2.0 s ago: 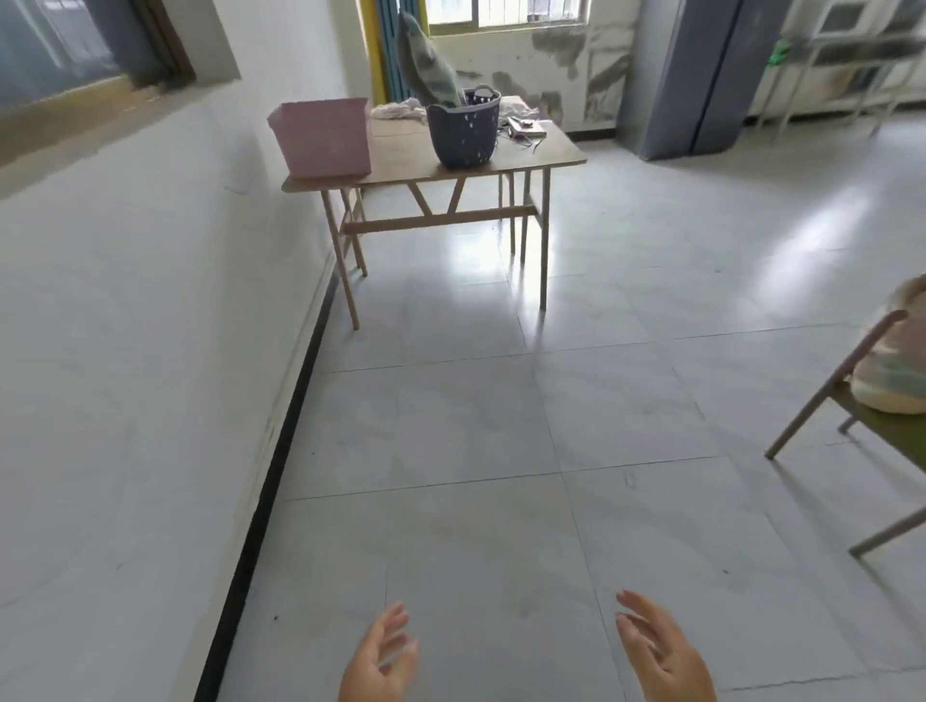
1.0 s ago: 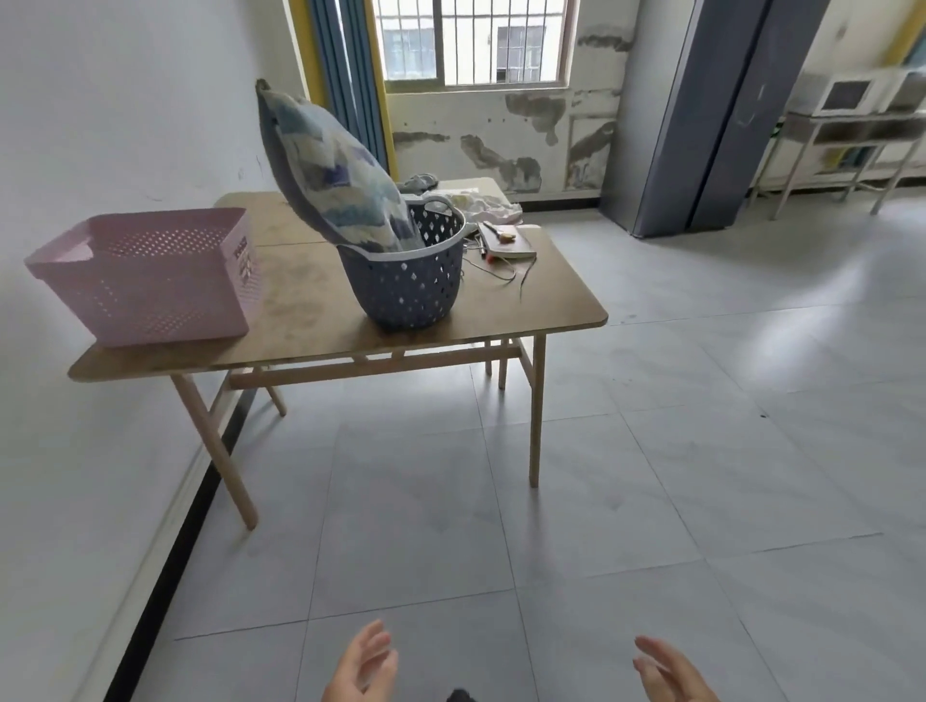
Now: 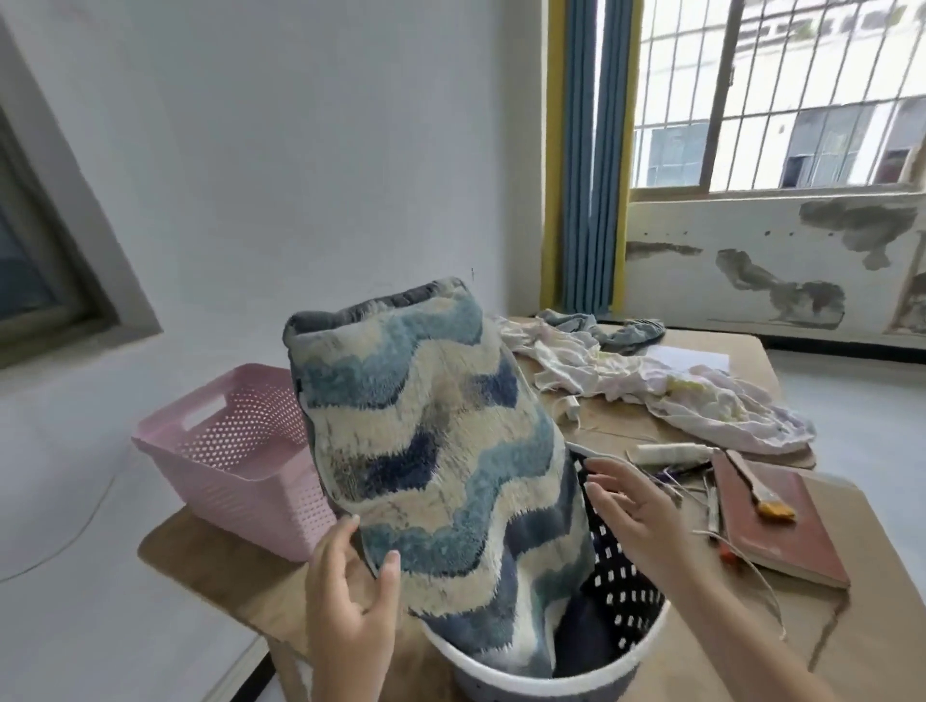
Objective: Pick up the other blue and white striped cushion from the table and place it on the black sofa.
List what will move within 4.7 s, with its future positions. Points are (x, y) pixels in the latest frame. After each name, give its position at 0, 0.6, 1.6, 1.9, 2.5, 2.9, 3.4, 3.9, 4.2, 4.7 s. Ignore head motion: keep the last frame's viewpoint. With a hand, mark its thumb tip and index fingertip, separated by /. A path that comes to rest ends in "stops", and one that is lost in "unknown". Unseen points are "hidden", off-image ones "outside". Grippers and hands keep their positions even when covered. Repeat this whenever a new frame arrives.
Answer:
blue and white wavy-striped cushion: (449, 485) (438, 464) (496, 295) (501, 349) (562, 414) (571, 425) (585, 464) (617, 492) (675, 450) (586, 365)
left hand: (398, 547)/(376, 512) (424, 456)/(317, 455) (329, 131)/(297, 88) (465, 143)/(461, 122) (621, 292)/(633, 268) (638, 322)/(642, 290) (495, 409)/(422, 398) (496, 482)/(425, 497) (539, 446)/(471, 428) (387, 396)/(288, 386)
right hand: (581, 491)/(573, 466) (492, 424)/(512, 408) (591, 84)/(611, 108) (630, 264)/(668, 294) (679, 326)/(727, 274) (728, 359)/(739, 355) (723, 364)/(734, 378) (735, 390)/(741, 377) (795, 326)/(815, 306) (787, 215)/(811, 201)

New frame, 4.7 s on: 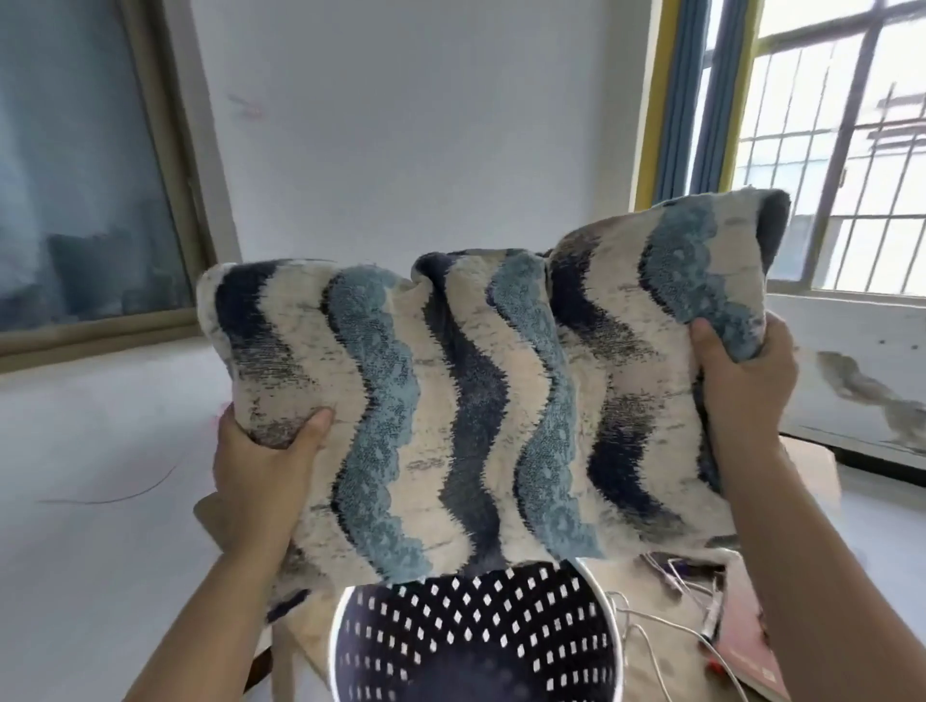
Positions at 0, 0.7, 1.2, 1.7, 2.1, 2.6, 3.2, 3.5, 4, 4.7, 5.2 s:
right hand: (697, 320)/(732, 311) outside unknown

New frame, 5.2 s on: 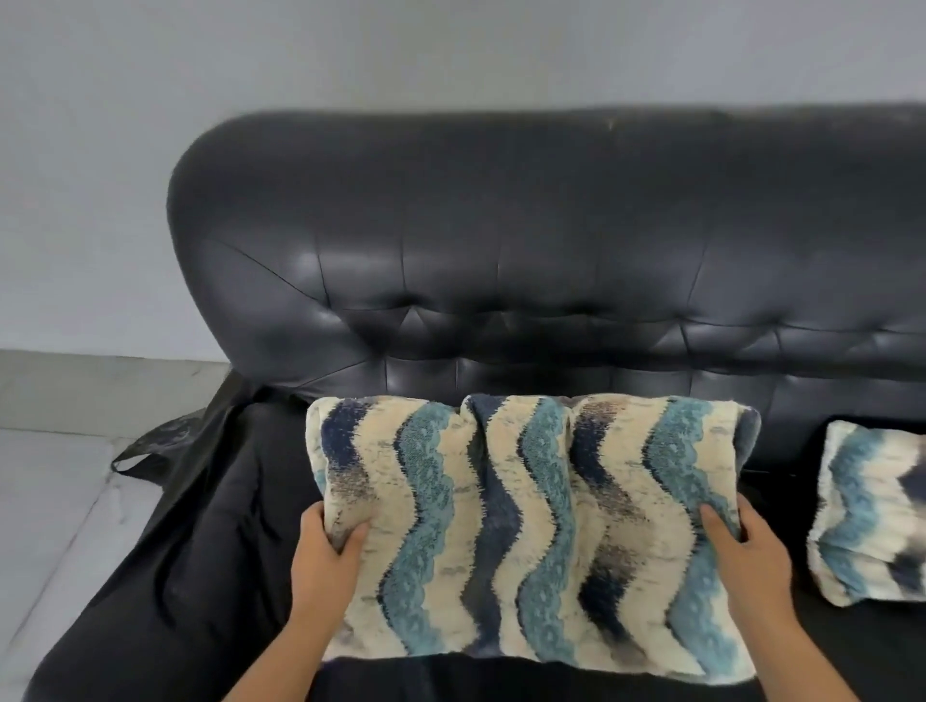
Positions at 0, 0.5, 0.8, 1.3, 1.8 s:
blue and white wavy-striped cushion: (530, 533) (510, 460) (504, 437) (511, 456) (516, 471)
left hand: (362, 521)/(337, 502) (390, 451)/(372, 439) (463, 439)/(451, 407) (477, 455)/(460, 433) (467, 518)/(431, 477)
right hand: (704, 505)/(720, 484) (663, 460)/(686, 457) (559, 440)/(584, 411) (543, 452)/(570, 435) (539, 512)/(584, 483)

